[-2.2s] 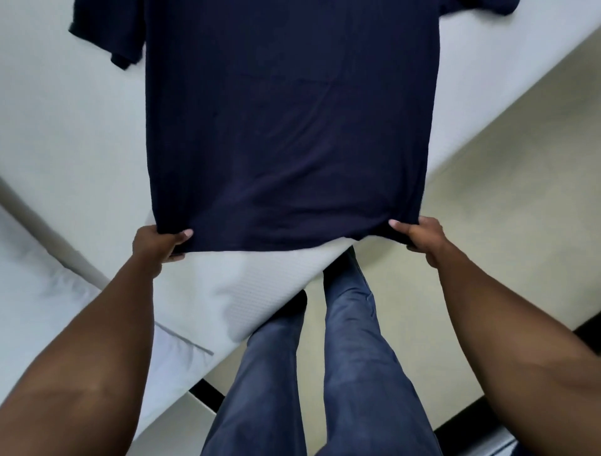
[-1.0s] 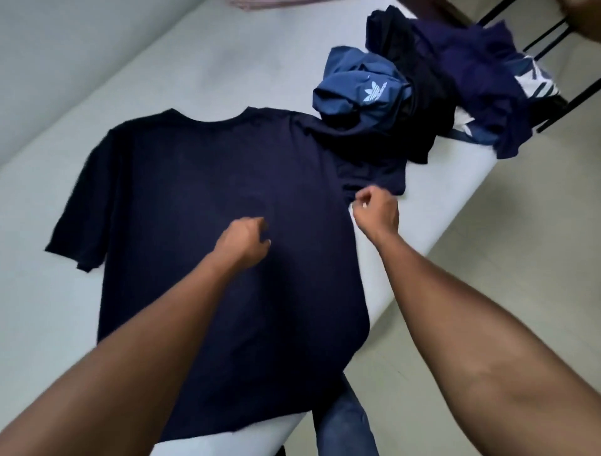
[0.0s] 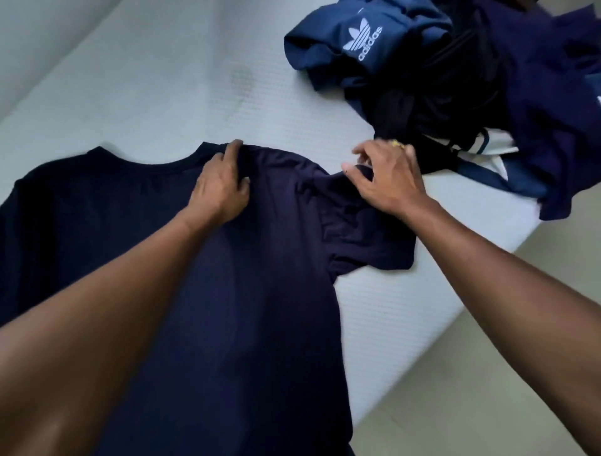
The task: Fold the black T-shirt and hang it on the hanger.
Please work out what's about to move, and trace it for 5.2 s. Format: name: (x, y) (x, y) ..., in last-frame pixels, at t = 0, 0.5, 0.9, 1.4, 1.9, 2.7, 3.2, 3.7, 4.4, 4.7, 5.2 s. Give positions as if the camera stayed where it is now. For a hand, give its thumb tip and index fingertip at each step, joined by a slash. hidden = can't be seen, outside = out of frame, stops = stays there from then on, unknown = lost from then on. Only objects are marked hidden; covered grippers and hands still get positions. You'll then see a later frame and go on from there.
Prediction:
dark navy-black T-shirt: (193, 315) (190, 320) (194, 321) (196, 322) (186, 331) (196, 324) (176, 349) (168, 309) (181, 334) (178, 329) (172, 329)
left hand: (245, 177)/(237, 140) (254, 183)/(245, 158) (244, 185)/(254, 155) (261, 196)/(263, 148) (263, 221)/(265, 210) (274, 270)/(258, 271) (177, 262)/(177, 263) outside (169, 213)/(179, 233) (227, 185)/(216, 183) (151, 184)/(150, 204)
right hand: (349, 164)/(356, 159) (368, 192)/(372, 185) (385, 173)/(397, 178) (414, 203)/(421, 212) (333, 210)/(340, 185) outside outside outside (311, 199)/(307, 189) (295, 136)/(286, 128) (282, 157)/(280, 150)

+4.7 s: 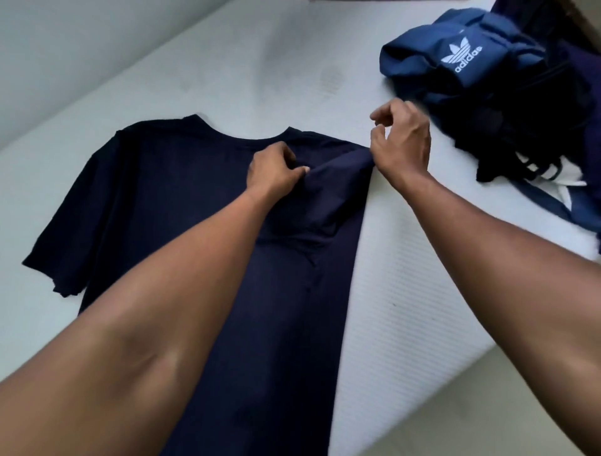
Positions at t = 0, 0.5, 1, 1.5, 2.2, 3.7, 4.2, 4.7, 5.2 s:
dark navy-black T-shirt: (230, 296) (224, 295) (218, 303) (212, 305) (205, 322) (205, 315) (210, 317) (216, 304) (217, 301)
left hand: (306, 167)/(294, 164) (244, 151)/(231, 173) (251, 210)/(245, 214) (237, 230)/(221, 226) (290, 321)/(285, 332) outside (214, 209)/(212, 235) (211, 166)/(202, 168) (223, 225)/(215, 219)
right hand: (384, 130)/(375, 123) (362, 150)/(359, 145) (357, 166)/(363, 143) (366, 252)/(381, 236) (339, 385)/(350, 374) outside (353, 239)/(357, 218) (324, 150)/(333, 149) (355, 144)/(350, 137)

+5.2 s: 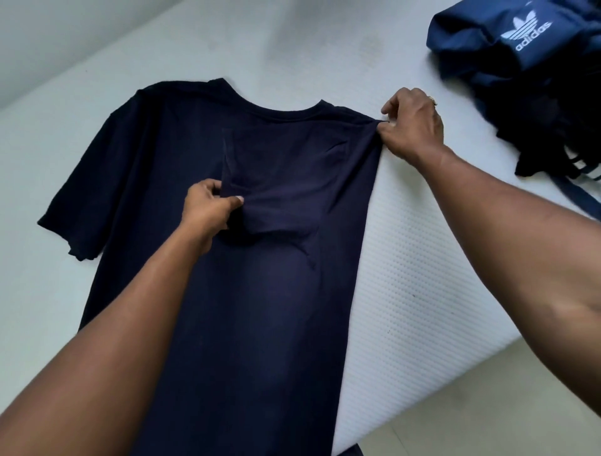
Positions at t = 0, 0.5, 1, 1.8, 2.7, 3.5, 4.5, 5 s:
dark navy-black T-shirt: (235, 277) (227, 284) (224, 286) (233, 285) (216, 301) (215, 283) (228, 288) (209, 286)
left hand: (245, 200)/(237, 193) (255, 214)/(231, 206) (254, 216)/(249, 192) (304, 215)/(303, 192) (235, 285)/(237, 291) (289, 246)/(287, 249) (79, 256)/(69, 250) (24, 201)/(24, 198)
right hand: (392, 125)/(386, 117) (368, 144)/(368, 120) (364, 225)/(364, 201) (362, 211)/(363, 215) (278, 242)/(276, 234) (323, 131)/(326, 126) (203, 259)/(205, 247) (181, 249)/(187, 244)

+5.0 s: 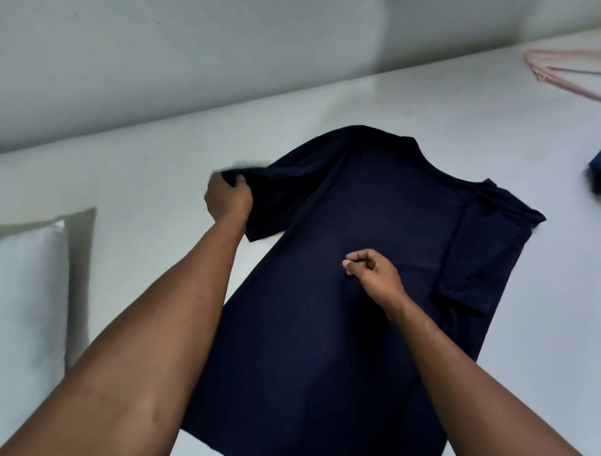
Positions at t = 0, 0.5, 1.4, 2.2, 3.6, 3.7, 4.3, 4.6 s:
dark navy-black T-shirt: (347, 301) (365, 307) (384, 341) (379, 328) (390, 322) (398, 318) (403, 306) (413, 298)
left hand: (238, 182)/(232, 179) (402, 274)/(424, 255) outside/(283, 436) (200, 441)/(202, 447) (369, 303)/(348, 293) (369, 279)/(355, 282) (387, 182)/(393, 142) (395, 188)/(390, 162)
right hand: (346, 262)/(348, 259) (435, 215)/(402, 218) (504, 251)/(523, 251) outside (453, 254)/(449, 260) (489, 233)/(469, 248) (512, 249)/(519, 268) (519, 228)/(522, 258)

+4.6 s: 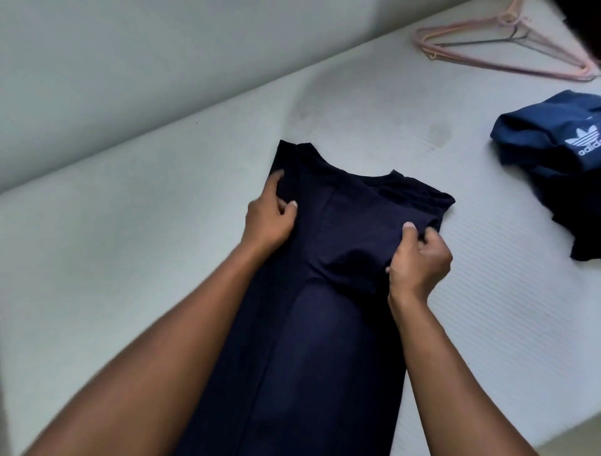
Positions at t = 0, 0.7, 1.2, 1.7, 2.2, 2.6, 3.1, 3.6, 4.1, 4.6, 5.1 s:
dark navy-black T-shirt: (319, 315) (322, 323) (314, 325) (312, 340) (316, 329) (321, 325) (316, 333) (311, 342) (308, 360) (309, 332) (313, 321)
left hand: (291, 201)/(283, 174) (272, 243)/(273, 246) (300, 259)/(291, 279) (323, 301)/(323, 312) (359, 288)/(355, 298) (367, 299)/(353, 304) (368, 320)/(364, 325) outside/(340, 455) outside (368, 288)/(352, 294) (372, 241)/(368, 250)
right hand: (409, 223)/(414, 254) (314, 233)/(305, 226) (348, 192)/(362, 180) (422, 230)/(419, 228) (441, 253)/(438, 257) (427, 223)/(439, 223) (439, 301)/(435, 305) (366, 449)/(376, 450) outside (417, 321)/(419, 317) (445, 215)/(444, 228)

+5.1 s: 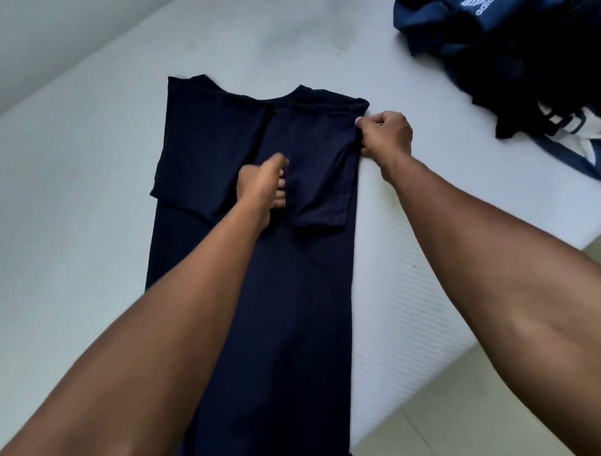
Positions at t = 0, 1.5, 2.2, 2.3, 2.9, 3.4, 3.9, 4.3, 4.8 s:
dark navy-black T-shirt: (258, 268) (258, 250) (255, 263) (254, 261) (236, 274) stops
left hand: (288, 162)/(289, 175) (306, 430)/(295, 419) outside outside outside outside/(558, 395) (574, 190)/(531, 166) (499, 38)/(461, 41) (447, 82)/(418, 61)
right hand: (359, 119)/(363, 134) (329, 412)/(343, 403) outside outside outside outside outside outside outside

